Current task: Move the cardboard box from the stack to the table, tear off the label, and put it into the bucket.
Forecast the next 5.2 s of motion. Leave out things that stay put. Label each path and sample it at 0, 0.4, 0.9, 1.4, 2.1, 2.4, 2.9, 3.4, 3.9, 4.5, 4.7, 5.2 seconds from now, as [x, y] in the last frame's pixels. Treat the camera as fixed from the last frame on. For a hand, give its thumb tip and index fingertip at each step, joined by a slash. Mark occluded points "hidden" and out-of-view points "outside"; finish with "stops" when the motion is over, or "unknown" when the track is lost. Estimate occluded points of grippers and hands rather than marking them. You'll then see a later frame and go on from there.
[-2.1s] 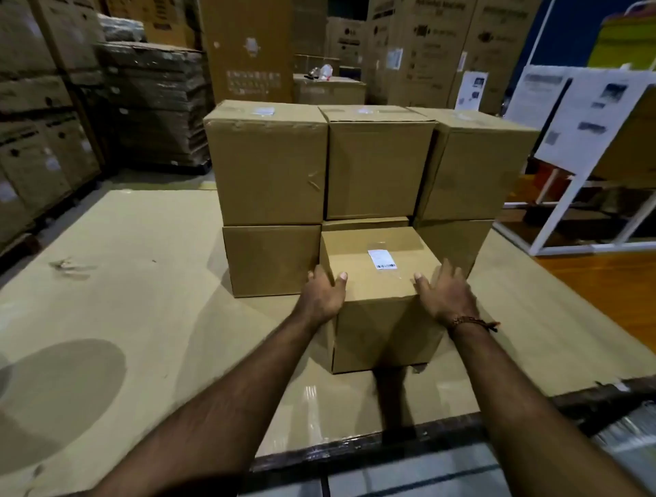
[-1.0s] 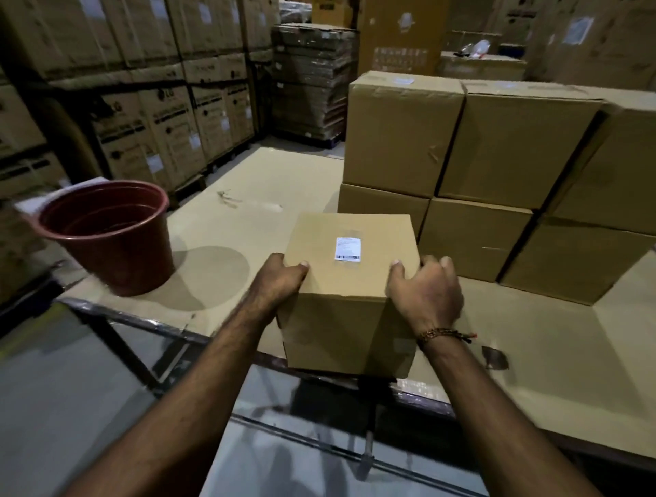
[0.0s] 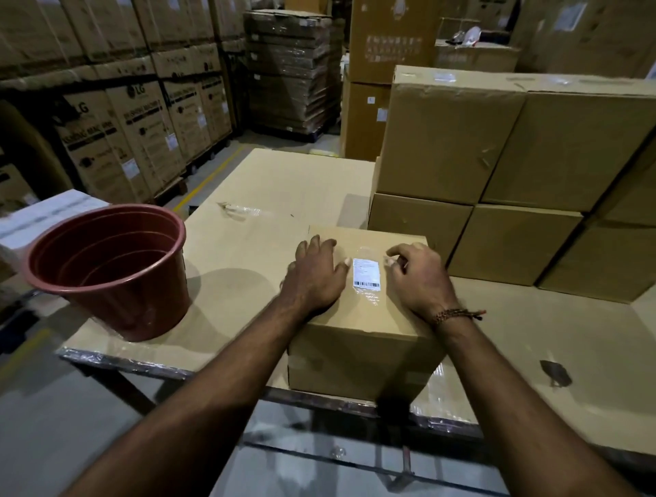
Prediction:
left hand: [349, 259]/[330, 242] [362, 272]/[350, 236] [362, 273]/[363, 248] [363, 273]/[362, 247] [363, 272]/[336, 234] [363, 273]/[336, 234] [363, 273]/[335, 233] [364, 273]/[334, 233] [364, 273]/[335, 233] [372, 284]/[335, 233] [372, 285]/[335, 234] [363, 301]/[335, 237]
right hand: [391, 257]/[388, 252] [374, 251]/[377, 249] [379, 248]/[380, 252] [379, 247]/[379, 252] [376, 247]/[378, 248] [372, 249]/[376, 251] [376, 245]/[376, 251] [376, 245]/[378, 246] [364, 263]/[370, 261] [361, 262]/[368, 253] [364, 282]/[377, 234] [363, 297]/[372, 261]

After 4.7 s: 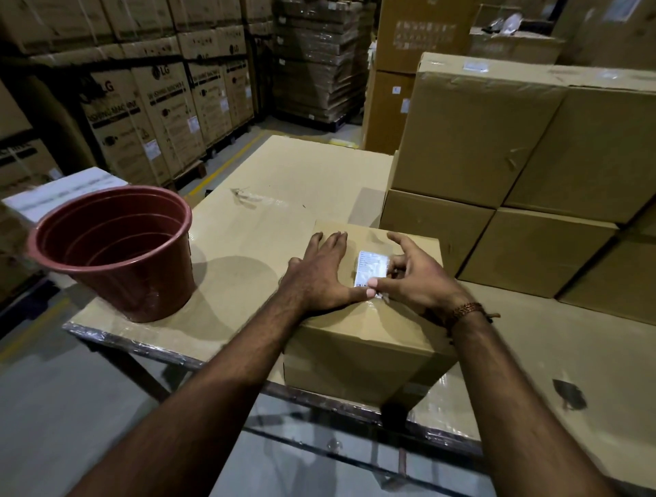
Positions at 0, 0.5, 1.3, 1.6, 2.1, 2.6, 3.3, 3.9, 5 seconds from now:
white barcode label: [371, 270] [371, 273] [374, 270] [378, 269] [379, 263] [337, 256] [175, 220] [113, 232] hidden
left hand: [376, 288]/[342, 230] [364, 304]/[342, 234] [351, 304]/[344, 239] [353, 303]/[345, 239] [352, 301]/[344, 241] [321, 237]/[321, 258] [103, 191]/[111, 199] [27, 200]/[31, 198] [60, 174]/[63, 166]
right hand: [367, 284]/[386, 234] [365, 300]/[378, 263] [367, 294]/[369, 286] [371, 293]/[370, 284] [375, 292]/[368, 278] [349, 277]/[335, 281] [193, 220]/[192, 223] [128, 225]/[132, 227] [144, 205]/[149, 207]

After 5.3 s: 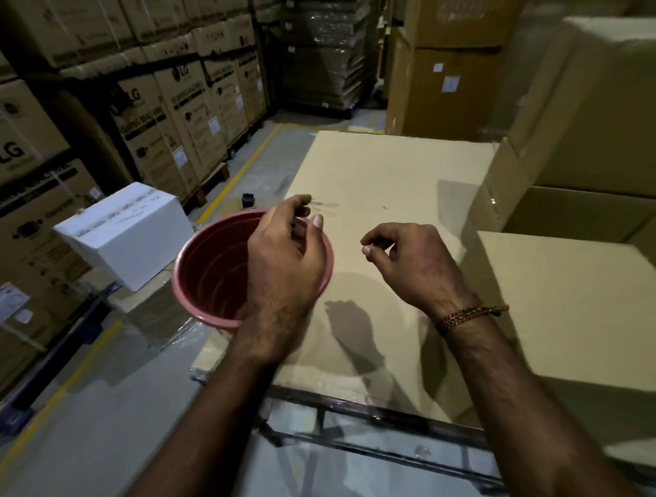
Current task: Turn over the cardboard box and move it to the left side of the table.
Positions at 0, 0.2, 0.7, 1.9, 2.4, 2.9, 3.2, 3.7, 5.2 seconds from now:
small cardboard box: [564, 333] [564, 333] [556, 337] [586, 327] [516, 303] [432, 247] [385, 219] [341, 177] [328, 153]
left hand: [320, 217]/[313, 199] [422, 251]/[410, 227] [548, 321]/[511, 321] [549, 329]/[473, 319] [498, 286]/[434, 275] [430, 229]/[385, 216] [371, 189]/[338, 173] [309, 154]/[299, 146] [276, 148]/[287, 111]
right hand: [373, 244]/[370, 243] [457, 258]/[455, 252] [642, 350]/outside outside outside/[651, 255] [489, 256]/[505, 213] [420, 212]/[442, 182] [362, 165]/[382, 144] [341, 141]/[363, 120]

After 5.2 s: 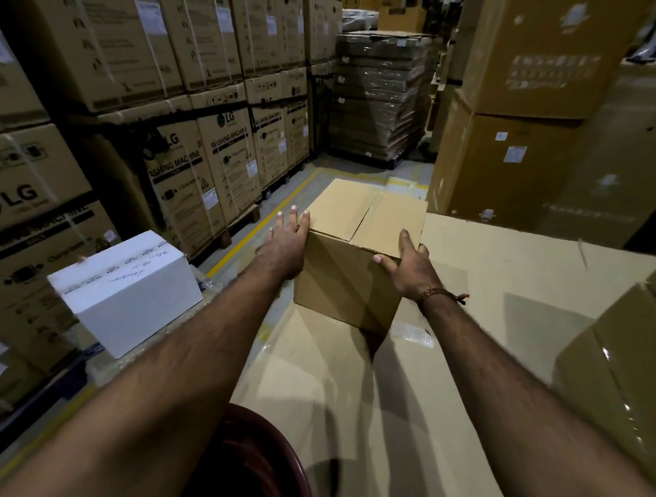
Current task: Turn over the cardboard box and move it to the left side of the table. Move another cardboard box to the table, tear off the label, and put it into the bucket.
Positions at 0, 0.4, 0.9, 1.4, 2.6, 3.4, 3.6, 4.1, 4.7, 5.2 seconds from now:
left hand: [283, 254]/[305, 205] [320, 219]/[357, 178] [553, 204]/[630, 119] outside unknown
right hand: [375, 256]/[409, 226] [410, 266]/[430, 238] outside unknown

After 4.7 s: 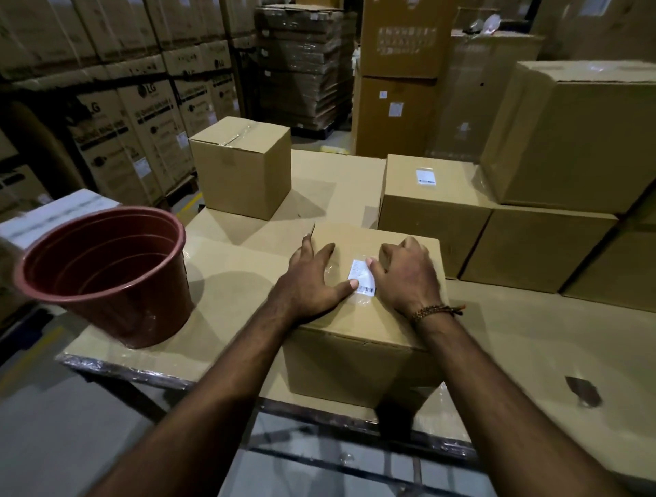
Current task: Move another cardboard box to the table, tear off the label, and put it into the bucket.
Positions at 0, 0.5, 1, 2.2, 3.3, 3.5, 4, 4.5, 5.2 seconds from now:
white barcode label: [362, 277] [362, 277] [362, 279] [362, 271] [365, 273] [365, 275] [365, 272] [375, 258] [374, 252]
left hand: [355, 280]/[330, 242] [360, 288]/[336, 236] [360, 288]/[333, 240] [360, 287]/[330, 240] [351, 302]/[331, 244] stops
right hand: [372, 256]/[386, 267] [374, 257]/[377, 260] [384, 252]/[383, 257] [366, 284]/[391, 235] [362, 300]/[366, 290] [362, 298]/[363, 289] [361, 297]/[361, 287] [370, 284]/[364, 269] [365, 279]/[364, 266]

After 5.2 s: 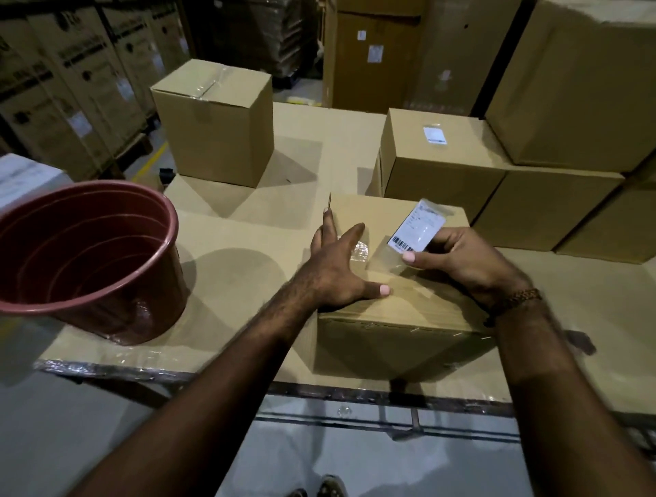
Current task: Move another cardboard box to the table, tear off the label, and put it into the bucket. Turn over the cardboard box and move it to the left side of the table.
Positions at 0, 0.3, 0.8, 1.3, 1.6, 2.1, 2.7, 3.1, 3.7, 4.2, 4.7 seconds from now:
cardboard box: [400, 292] [400, 292] [400, 292] [400, 292] [400, 292] [400, 292] [400, 292] [400, 292] [405, 285] [422, 275] [425, 275]
white barcode label: [416, 229] [418, 200] [228, 183] [102, 219] [88, 228] [69, 302] hidden hidden hidden hidden hidden
left hand: [390, 287]/[359, 220] [373, 279]/[341, 228] [144, 203]/[132, 181] outside outside outside [78, 180]/[73, 157] [262, 235]/[254, 214] [335, 264]/[344, 268] [393, 246]/[399, 213] [423, 230]/[426, 200]
right hand: [408, 259]/[400, 242] [407, 220]/[394, 224] [239, 199]/[244, 206] [111, 233]/[123, 224] [97, 243]/[107, 234] [103, 238]/[122, 223] [153, 225]/[165, 218] [316, 227]/[327, 217] [352, 319]/[377, 251] [406, 287]/[412, 236] [450, 239]/[474, 212]

